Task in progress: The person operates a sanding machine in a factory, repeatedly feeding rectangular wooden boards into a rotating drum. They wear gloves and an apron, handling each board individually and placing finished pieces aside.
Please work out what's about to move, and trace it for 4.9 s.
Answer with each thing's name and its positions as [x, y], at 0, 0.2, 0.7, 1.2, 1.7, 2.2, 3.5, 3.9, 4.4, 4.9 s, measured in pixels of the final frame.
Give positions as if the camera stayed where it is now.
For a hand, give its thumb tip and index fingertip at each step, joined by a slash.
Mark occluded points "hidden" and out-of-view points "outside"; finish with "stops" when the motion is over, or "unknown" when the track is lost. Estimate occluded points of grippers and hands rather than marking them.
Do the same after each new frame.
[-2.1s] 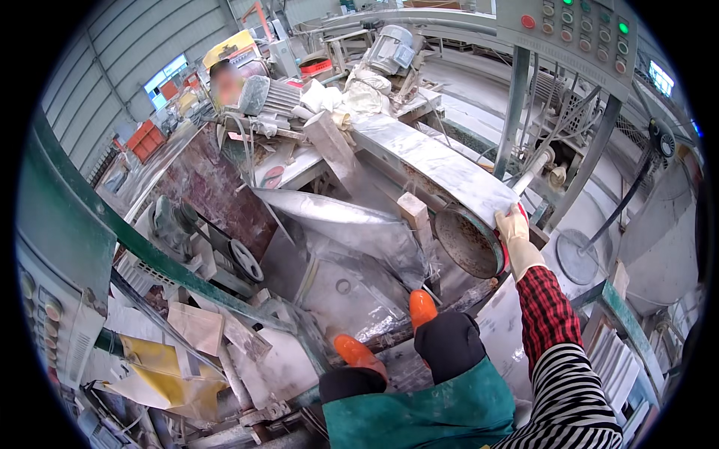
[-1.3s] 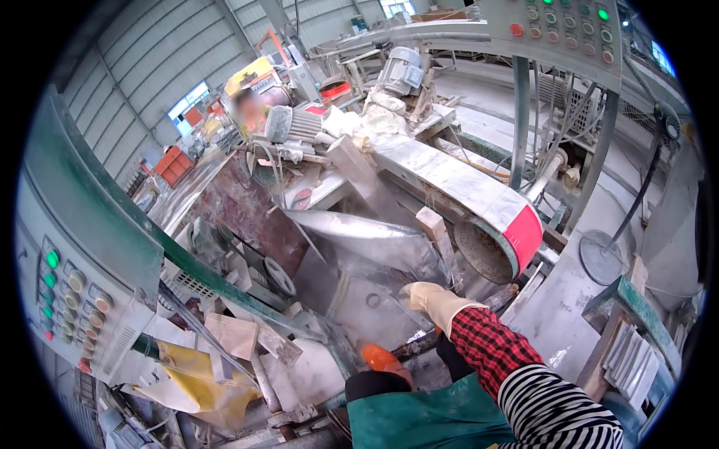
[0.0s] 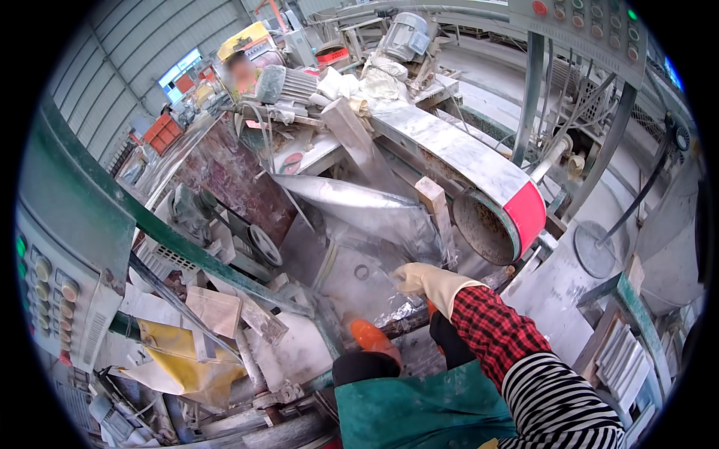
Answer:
white marble tile: hidden hidden hidden hidden hidden hidden [512, 194] [514, 190] [511, 189] [503, 183]
left hand: outside outside outside outside outside outside/[243, 448] [265, 427]/[238, 414] [267, 430]/[240, 417] [267, 435]/[240, 421] [266, 436]/[240, 422]
right hand: [400, 288]/[392, 277] [398, 287]/[391, 276] [395, 285]/[387, 274] [397, 285]/[387, 274] [396, 285]/[387, 274] [390, 286]/[381, 272] [502, 204]/[523, 191] [515, 190]/[524, 189] [500, 211]/[502, 200] [372, 243]/[370, 227]

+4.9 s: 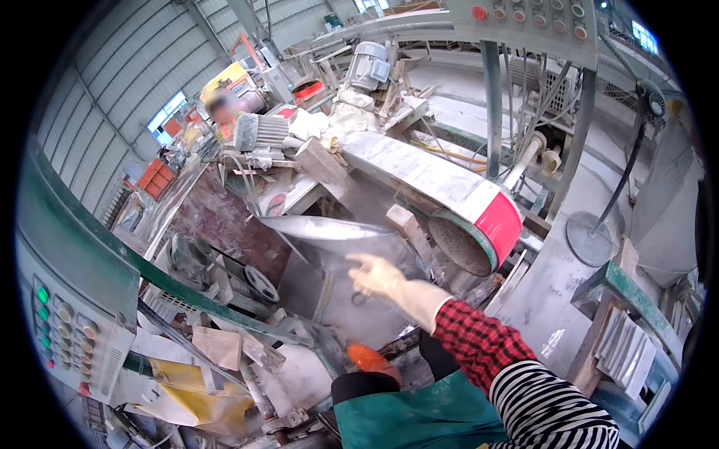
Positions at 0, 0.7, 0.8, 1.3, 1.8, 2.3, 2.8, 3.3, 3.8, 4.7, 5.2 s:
grey-veined marble tile: hidden hidden hidden [356, 279] [401, 241] [489, 208] [490, 206] [486, 203] [480, 203] [462, 203] [462, 203]
left hand: outside/[251, 446] [268, 430]/[245, 410] [282, 400]/[259, 376] [321, 361]/[297, 336] outside outside outside outside outside outside outside
right hand: [350, 274]/[349, 259] [333, 328]/[326, 321] [327, 324]/[321, 323] [347, 296]/[365, 270] [401, 250]/[421, 228] [492, 220]/[499, 204] [491, 215]/[499, 201] [493, 213]/[495, 200] [488, 209]/[494, 210] [369, 305]/[362, 296] [364, 318]/[355, 307]

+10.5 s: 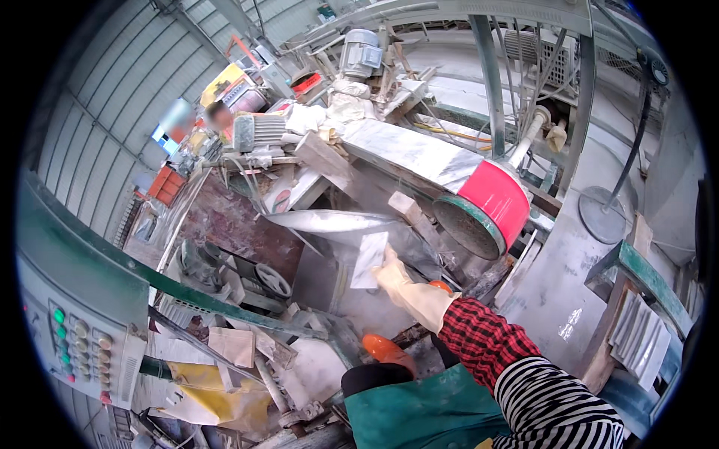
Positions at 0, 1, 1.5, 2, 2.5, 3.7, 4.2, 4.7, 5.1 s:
white marble tile with dark streaks: [370, 260] [475, 182] [473, 179] [457, 174] stops
white marble tile: hidden hidden hidden hidden hidden [330, 295] [343, 287] [359, 264] [434, 207]
left hand: outside outside outside outside outside [359, 321]/[337, 292] [336, 349]/[310, 322] outside outside
right hand: [371, 271]/[380, 249] [483, 187]/[496, 176] [470, 192]/[479, 191] [359, 265]/[352, 252] [381, 308]/[372, 298] [343, 315]/[331, 305] [349, 296]/[343, 273] [369, 271]/[372, 245] [439, 216]/[454, 191]

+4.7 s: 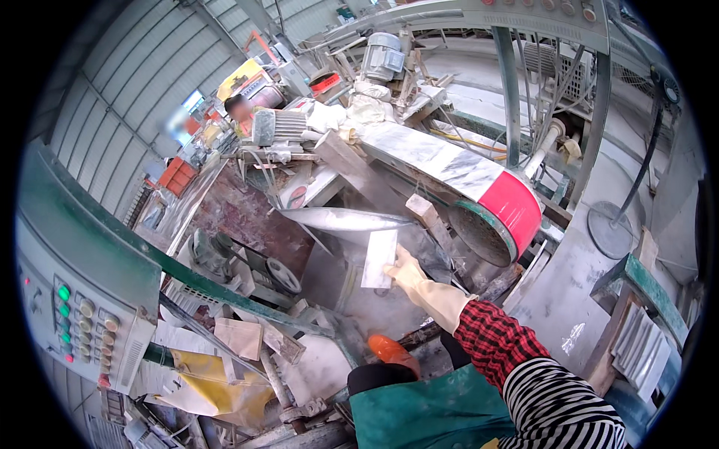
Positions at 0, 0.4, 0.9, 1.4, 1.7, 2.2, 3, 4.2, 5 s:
white marble tile: [380, 259] [457, 208] [507, 194] [496, 188] [495, 187] [482, 180] stops
left hand: outside outside outside outside outside outside outside outside outside/[267, 437]
right hand: [385, 268]/[389, 243] [458, 219]/[473, 196] [509, 201]/[518, 190] [501, 193]/[513, 184] [497, 195]/[509, 193] [411, 232]/[405, 220] [381, 300]/[370, 289] [384, 308]/[374, 300] [377, 309]/[367, 299]

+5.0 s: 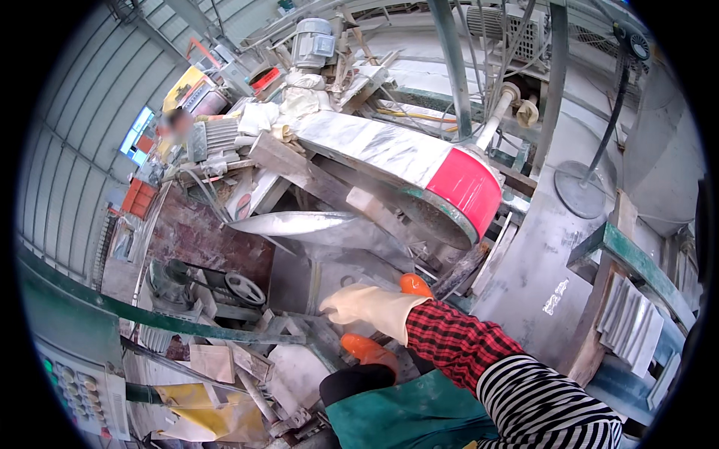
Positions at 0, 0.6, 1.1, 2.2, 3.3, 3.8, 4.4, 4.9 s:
white marble tile: hidden [299, 290] [333, 252] [445, 169] [446, 162] [437, 165] stops
left hand: outside [336, 322]/[308, 293] [269, 437]/[259, 431] outside outside outside outside outside
right hand: [334, 316]/[323, 306] [307, 309]/[303, 292] [337, 263]/[341, 235] [449, 170]/[463, 157] [450, 168]/[457, 162] [355, 226]/[354, 208] [356, 286]/[348, 277] [350, 284]/[344, 274]

